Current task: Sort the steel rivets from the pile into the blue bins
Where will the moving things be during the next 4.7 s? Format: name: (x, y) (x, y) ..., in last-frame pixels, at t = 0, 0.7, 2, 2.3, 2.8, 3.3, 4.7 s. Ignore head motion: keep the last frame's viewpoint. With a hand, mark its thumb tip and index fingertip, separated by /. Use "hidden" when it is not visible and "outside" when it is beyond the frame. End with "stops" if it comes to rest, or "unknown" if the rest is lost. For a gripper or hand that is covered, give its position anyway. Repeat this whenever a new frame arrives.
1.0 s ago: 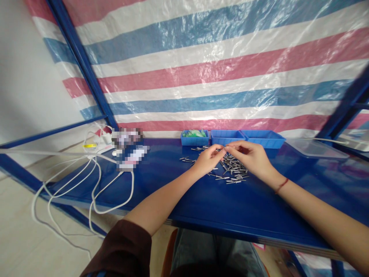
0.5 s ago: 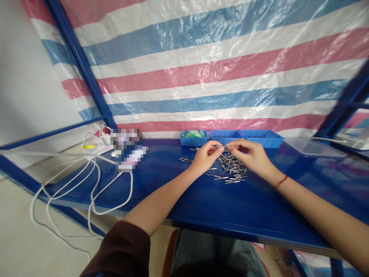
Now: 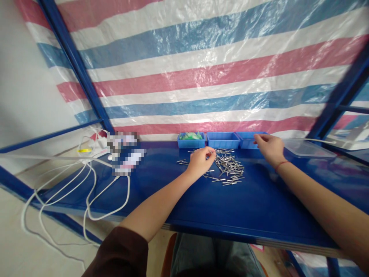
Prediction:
steel rivet: hidden hidden (218, 151) (219, 151) (220, 151) (227, 139) hidden
left hand: (215, 154)/(216, 153) (212, 162)/(211, 166) (218, 152)/(219, 152) (220, 154)/(222, 156) (222, 155)/(220, 154) (222, 158)/(220, 155) (219, 164)/(218, 166)
right hand: (254, 135)/(252, 140) (233, 146)/(234, 151) (219, 154)/(217, 154) (220, 152)/(220, 152) (222, 151)/(221, 151) (232, 143)/(229, 145) (227, 158)/(224, 161)

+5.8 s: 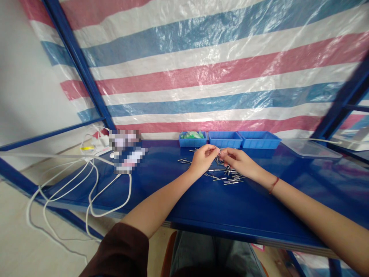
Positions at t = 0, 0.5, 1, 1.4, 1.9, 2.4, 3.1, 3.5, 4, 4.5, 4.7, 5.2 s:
steel rivet: hidden hidden hidden hidden hidden hidden (222, 150) (223, 150) (220, 150) (229, 139) hidden hidden
left hand: (219, 150)/(219, 151) (220, 150)/(220, 151) (220, 151)/(221, 152) (219, 160)/(219, 156) (221, 166)/(220, 166) (221, 166)/(220, 168) (222, 152)/(223, 154) (224, 153)/(225, 154) (224, 154)/(221, 153) (222, 152)/(219, 149) (227, 163)/(226, 162) (224, 167)/(219, 161)
right hand: (219, 155)/(220, 160) (218, 155)/(218, 159) (226, 147)/(225, 147) (261, 135)/(261, 135) (244, 138)/(243, 138) (230, 148)/(228, 150) (223, 152)/(221, 153) (223, 151)/(222, 152) (223, 151)/(220, 151) (235, 140)/(234, 144) (262, 134)/(261, 138) (256, 140)/(256, 141)

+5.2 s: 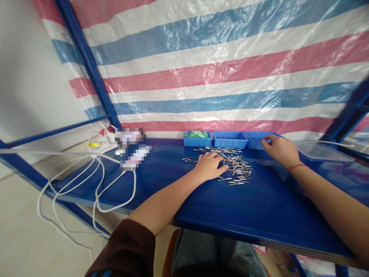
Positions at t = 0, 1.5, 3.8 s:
left hand: (230, 167)/(225, 161) (221, 155)/(221, 157) (197, 158)/(197, 153)
right hand: (263, 140)/(263, 141) (222, 164)/(223, 165) (255, 138)/(251, 144)

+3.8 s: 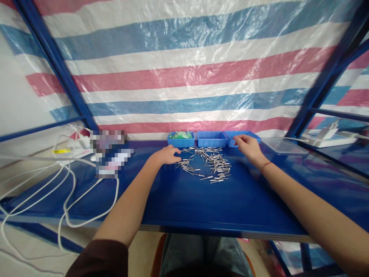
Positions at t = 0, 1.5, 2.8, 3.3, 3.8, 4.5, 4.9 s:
left hand: (180, 160)/(181, 154) (193, 157)/(197, 156) (208, 149)/(207, 149) (201, 159)/(201, 158) (194, 161)/(192, 161) (196, 159)/(195, 161) (202, 152)/(203, 153)
right hand: (232, 138)/(230, 143) (211, 155)/(209, 158) (209, 148)/(209, 149) (242, 132)/(241, 139) unknown

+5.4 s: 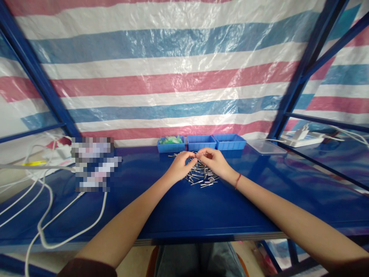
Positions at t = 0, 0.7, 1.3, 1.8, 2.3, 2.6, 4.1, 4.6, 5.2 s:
steel rivet: (195, 155) (195, 151) (226, 141) hidden hidden hidden hidden hidden hidden
steel rivet: hidden hidden hidden hidden (192, 154) (194, 154) (226, 142) hidden hidden
left hand: (197, 159)/(197, 158) (194, 154)/(192, 153) (186, 162)/(191, 161) (194, 167)/(194, 168) (191, 154)/(192, 157) (193, 154)/(195, 157) (183, 166)/(185, 165) (183, 165)/(183, 169) (195, 155)/(192, 153)
right hand: (197, 155)/(197, 156) (200, 152)/(199, 155) (229, 139)/(227, 140) (205, 150)/(202, 151) (197, 157)/(195, 155) (197, 154)/(197, 154) (229, 139)/(226, 141) (205, 151)/(203, 151) (194, 156)/(193, 156)

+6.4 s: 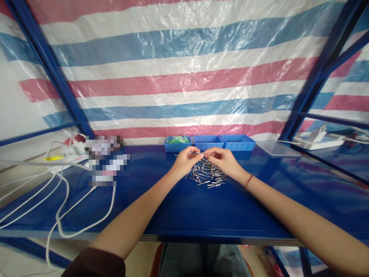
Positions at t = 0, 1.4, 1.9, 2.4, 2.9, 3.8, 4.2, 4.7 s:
left hand: (204, 155)/(200, 154) (194, 168)/(194, 171) (203, 155)/(204, 158) (206, 157)/(206, 157) (201, 153)/(200, 152) (199, 167)/(199, 165) (200, 163)/(200, 165) (205, 158)/(204, 155)
right hand: (205, 156)/(203, 156) (214, 150)/(212, 148) (204, 154)/(202, 155) (206, 152)/(206, 153) (210, 155)/(206, 155) (233, 143)/(231, 142) (206, 160)/(203, 161) (202, 160)/(200, 164)

